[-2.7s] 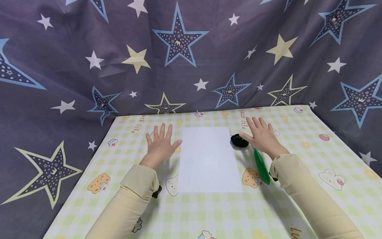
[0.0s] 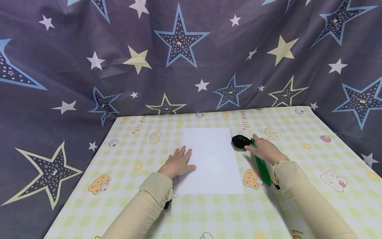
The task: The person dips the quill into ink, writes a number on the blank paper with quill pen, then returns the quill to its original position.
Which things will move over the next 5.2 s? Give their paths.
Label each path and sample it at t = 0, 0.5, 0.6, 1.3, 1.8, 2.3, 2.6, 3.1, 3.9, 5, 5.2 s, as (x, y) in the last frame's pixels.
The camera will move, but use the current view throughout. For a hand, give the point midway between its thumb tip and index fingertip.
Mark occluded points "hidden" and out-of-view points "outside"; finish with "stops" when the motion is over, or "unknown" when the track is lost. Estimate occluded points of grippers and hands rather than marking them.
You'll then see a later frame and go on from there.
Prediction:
green feather quill pen: (261, 165) (261, 165) (261, 165) (261, 166) (261, 166) (260, 164) (257, 160) (254, 158) (248, 142) (255, 120) (256, 120)
right hand: (244, 140) (245, 143) (245, 144) (247, 151) (248, 151) (248, 147) (247, 140) (243, 143) (243, 139) (240, 134) (240, 134)

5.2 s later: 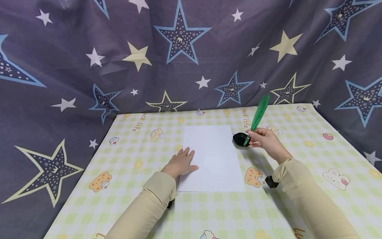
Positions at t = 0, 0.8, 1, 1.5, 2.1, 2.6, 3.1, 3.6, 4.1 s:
green feather quill pen: (258, 118) (265, 122) (267, 123) (264, 124) (264, 124) (266, 122) (256, 113) (241, 110) (231, 112)
right hand: (242, 132) (245, 133) (246, 133) (247, 135) (248, 135) (249, 133) (239, 123) (226, 122) (216, 123)

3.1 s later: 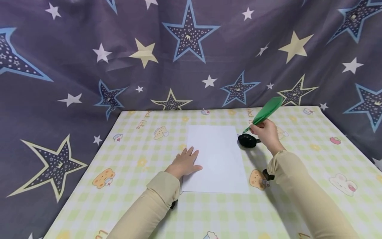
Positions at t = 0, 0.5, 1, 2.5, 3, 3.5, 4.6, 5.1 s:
green feather quill pen: (263, 114) (248, 111) (237, 113) (228, 118) (228, 118) (228, 119) (226, 119) (224, 121)
right hand: (246, 124) (232, 122) (222, 123) (216, 128) (216, 129) (216, 129) (214, 131) (214, 132)

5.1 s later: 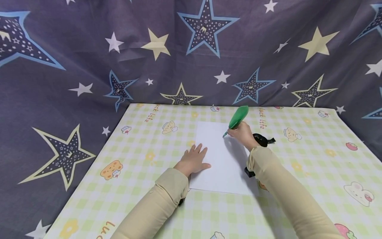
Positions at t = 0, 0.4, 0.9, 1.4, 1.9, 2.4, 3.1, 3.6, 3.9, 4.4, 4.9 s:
green feather quill pen: (236, 119) (235, 121) (235, 123) (234, 124) (234, 126) (234, 126) (234, 128) (235, 129) (235, 130) (237, 132) (237, 133)
right hand: (224, 131) (223, 132) (222, 134) (221, 136) (222, 138) (221, 139) (221, 141) (222, 142) (222, 143) (223, 145) (223, 147)

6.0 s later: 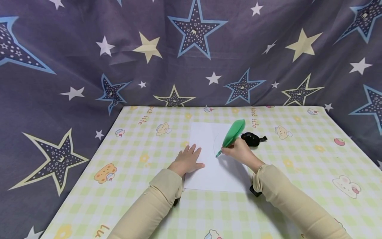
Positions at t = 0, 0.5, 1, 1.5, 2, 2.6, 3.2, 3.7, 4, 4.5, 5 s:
green feather quill pen: (232, 135) (233, 137) (236, 138) (238, 139) (240, 141) (243, 142) (246, 141) (247, 141) (249, 141) (252, 142) (253, 140)
right hand: (217, 150) (218, 151) (220, 152) (222, 153) (225, 154) (227, 156) (229, 156) (231, 157) (233, 156) (235, 156) (237, 156)

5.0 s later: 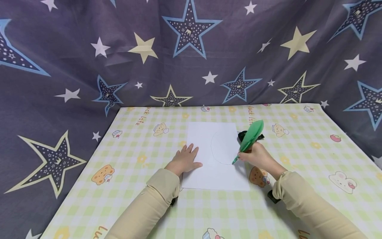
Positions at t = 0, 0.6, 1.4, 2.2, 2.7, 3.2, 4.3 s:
green feather quill pen: (249, 139) (251, 138) (252, 136) (253, 133) (252, 132) (252, 130) (249, 128)
right hand: (234, 154) (235, 153) (237, 151) (238, 148) (238, 146) (237, 144) (236, 142)

